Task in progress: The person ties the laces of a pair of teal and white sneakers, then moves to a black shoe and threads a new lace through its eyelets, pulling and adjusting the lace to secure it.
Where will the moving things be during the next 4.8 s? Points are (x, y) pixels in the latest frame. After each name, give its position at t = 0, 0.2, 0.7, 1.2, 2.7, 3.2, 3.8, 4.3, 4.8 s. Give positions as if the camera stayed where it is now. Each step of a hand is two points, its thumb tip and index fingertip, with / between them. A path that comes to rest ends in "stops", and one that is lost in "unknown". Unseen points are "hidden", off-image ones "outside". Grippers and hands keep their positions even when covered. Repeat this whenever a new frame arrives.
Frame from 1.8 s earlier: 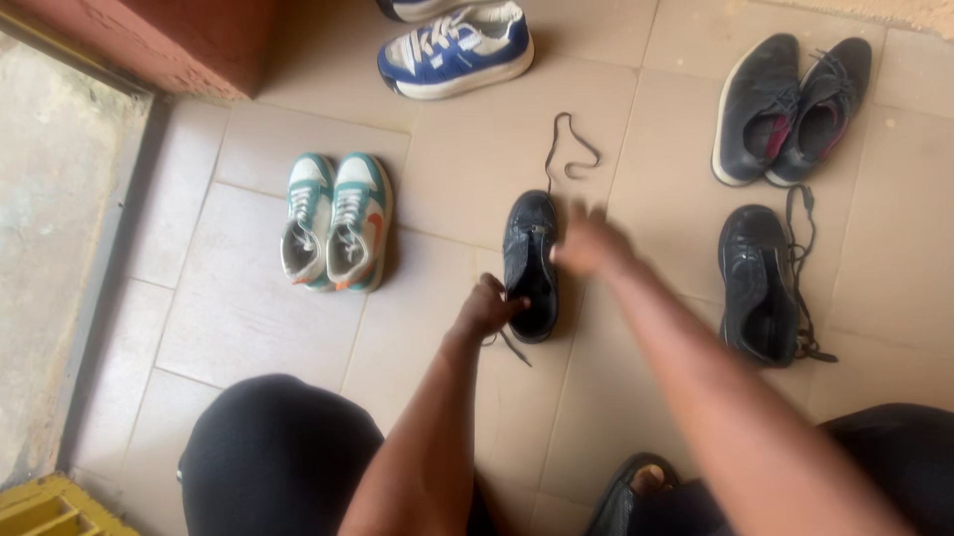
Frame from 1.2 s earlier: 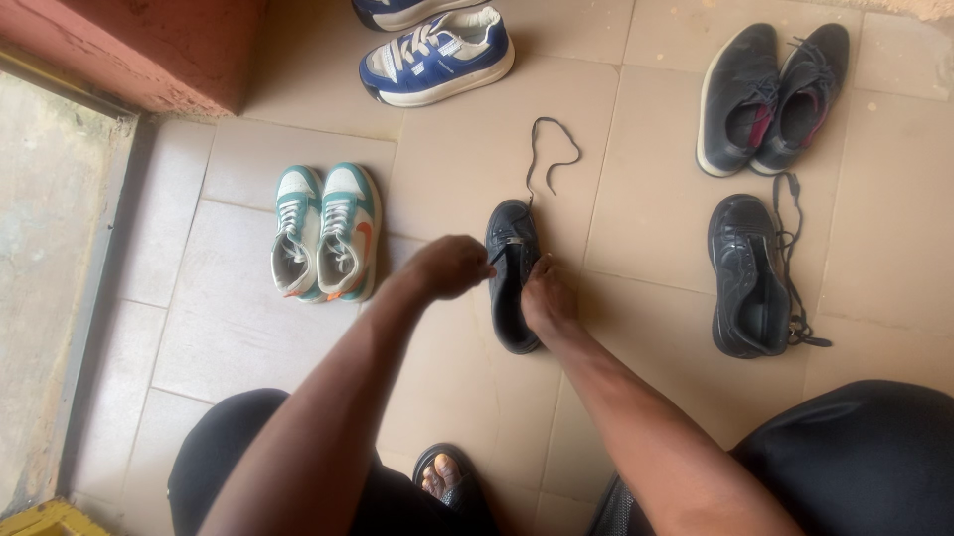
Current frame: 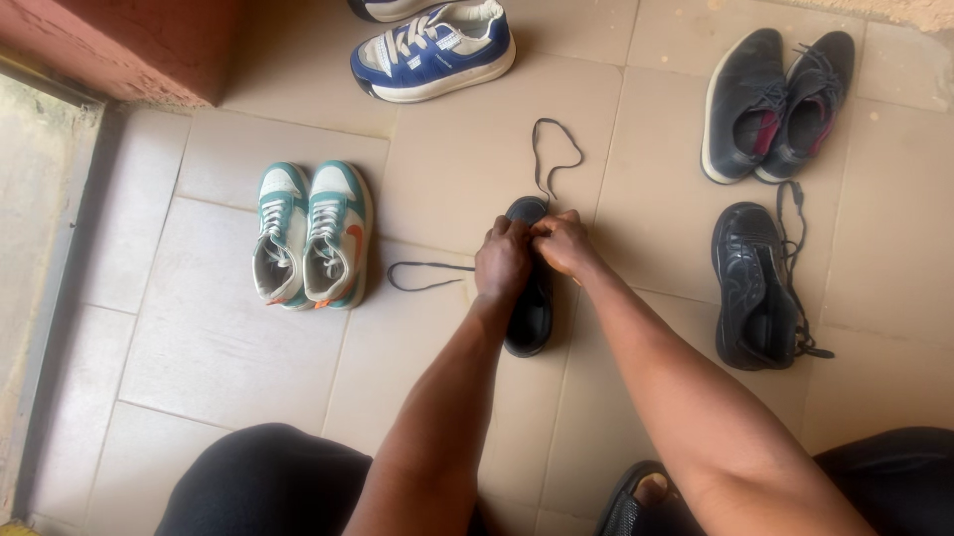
black shoelace: (540, 208) (539, 201) (534, 215) (538, 214) (537, 219) (542, 246) (542, 337) (544, 355) (544, 355)
left hand: (521, 237)/(524, 233) (521, 237)/(525, 229) (537, 248)/(533, 256) (529, 239)/(532, 244) (532, 245)/(521, 236) (558, 245)/(540, 243) (593, 457)/(582, 432) (510, 255)/(503, 249) (514, 249)/(498, 249)
right hand: (535, 244)/(532, 233) (535, 240)/(534, 231) (539, 235)/(533, 233) (541, 237)/(533, 234) (536, 225)/(539, 228) (541, 230)/(544, 228) (538, 234)/(535, 231) (537, 279)/(555, 259) (537, 251)/(550, 246)

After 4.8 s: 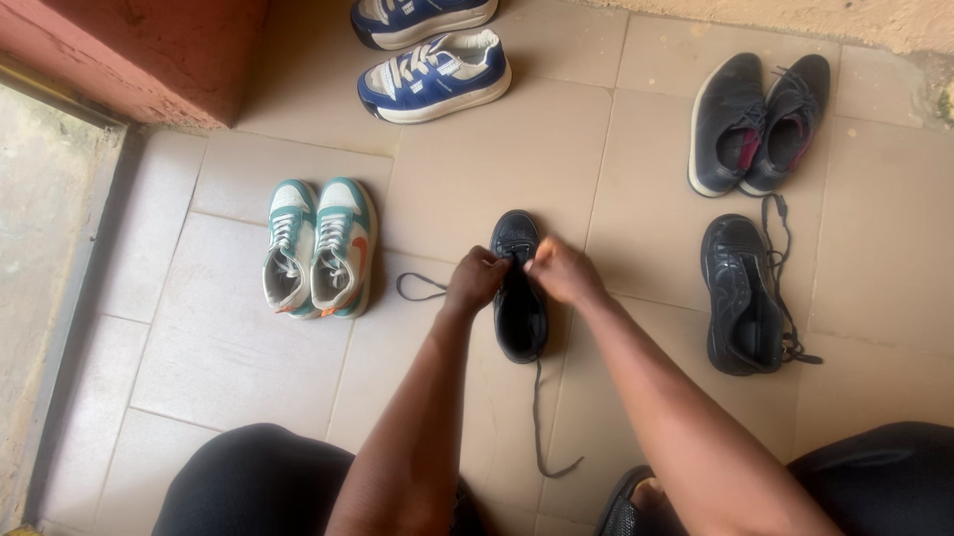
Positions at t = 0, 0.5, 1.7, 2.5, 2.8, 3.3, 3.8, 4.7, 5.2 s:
black leather sneaker: (519, 286) (509, 281) (514, 300) (516, 299) (513, 309) (523, 308) (517, 308) (513, 303) (515, 299)
black shoelace: (535, 365) (535, 365) (535, 365) (534, 392) (537, 377) (561, 325) (554, 339) (554, 307) (555, 308)
left hand: (502, 267)/(487, 266) (506, 268)/(497, 267) (504, 292)/(490, 300) (491, 289)/(497, 302) (496, 289)/(500, 302) (486, 288)/(491, 297) (501, 294)/(486, 290) (489, 274)/(490, 274) (518, 262)/(510, 252)
right hand: (524, 268)/(537, 263) (507, 234)/(513, 237) (532, 321)/(545, 312) (535, 347)/(545, 337) (524, 304)/(527, 315) (562, 306)/(577, 299) (524, 290)/(533, 290) (556, 263)/(554, 252) (533, 270)/(531, 260)

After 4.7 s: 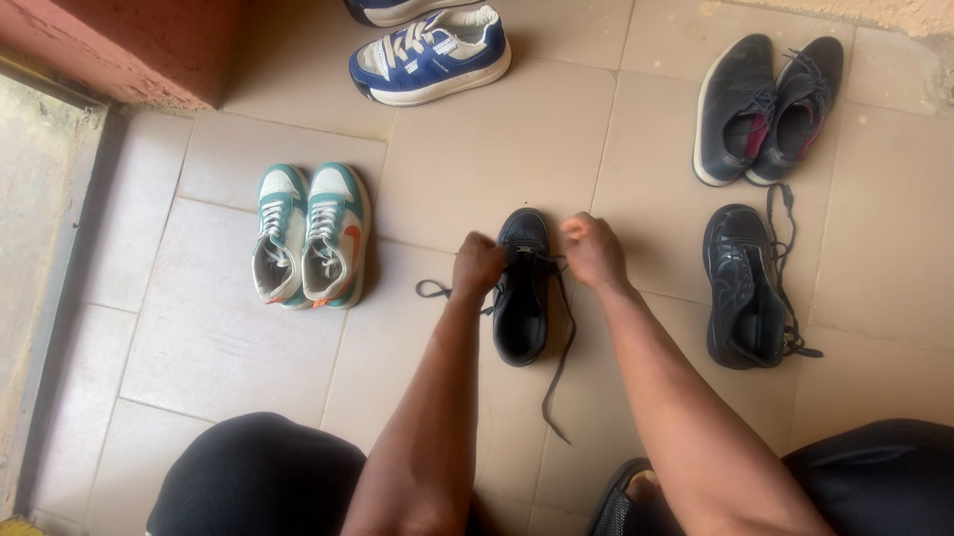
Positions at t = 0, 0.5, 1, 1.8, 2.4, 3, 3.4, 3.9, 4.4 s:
left hand: (498, 257)/(499, 257) (528, 244)/(521, 234) (531, 264)/(512, 253) (499, 254)/(494, 261) (513, 250)/(504, 248) (509, 241)/(503, 252) (508, 243)/(504, 253) (515, 250)/(510, 260) (509, 253)/(511, 261)
right hand: (567, 246)/(564, 235) (543, 253)/(541, 243) (538, 261)/(550, 259) (563, 254)/(561, 260) (554, 248)/(557, 248) (552, 244)/(561, 247) (559, 251)/(552, 239) (555, 245)/(559, 254) (565, 244)/(565, 247)

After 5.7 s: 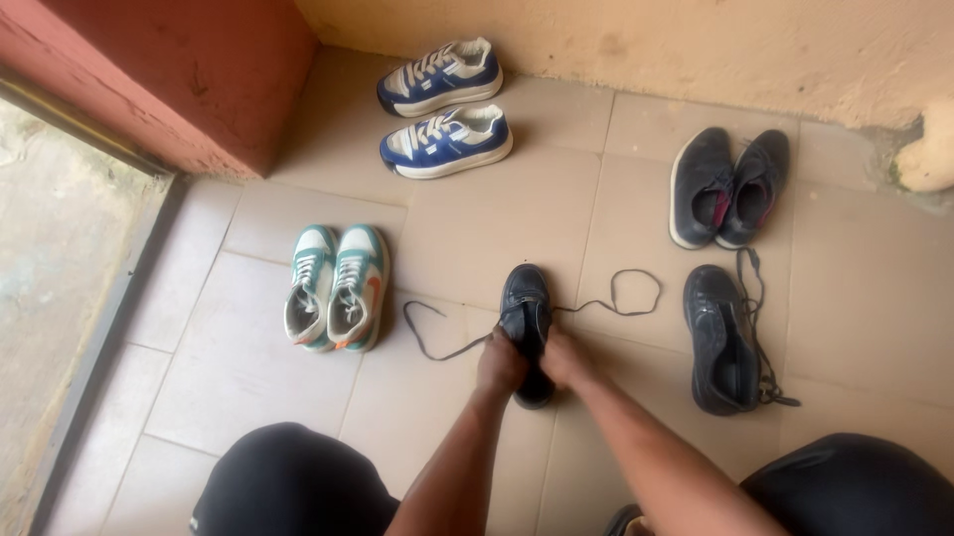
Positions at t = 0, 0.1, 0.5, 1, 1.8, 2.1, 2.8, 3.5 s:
black leather sneaker: (526, 333) (527, 323) (541, 228) (571, 240) (562, 249) (533, 309) (517, 345) (511, 342)
black shoelace: (581, 307) (581, 307) (539, 214) (533, 225) (530, 232) (485, 266) (516, 265) (503, 276)
left hand: (526, 347)/(502, 328) (512, 330)/(499, 320) (507, 300)/(499, 267) (516, 290)/(509, 267) (512, 297)/(507, 277) (500, 321)/(497, 309) (495, 355)/(488, 349) (499, 320)/(496, 316)
right hand: (523, 347)/(546, 322) (532, 335)/(556, 305) (573, 291)/(589, 224) (579, 227)/(659, 136) (567, 266)/(630, 190) (554, 285)/(569, 266) (566, 298)/(568, 299) (548, 297)/(549, 292)

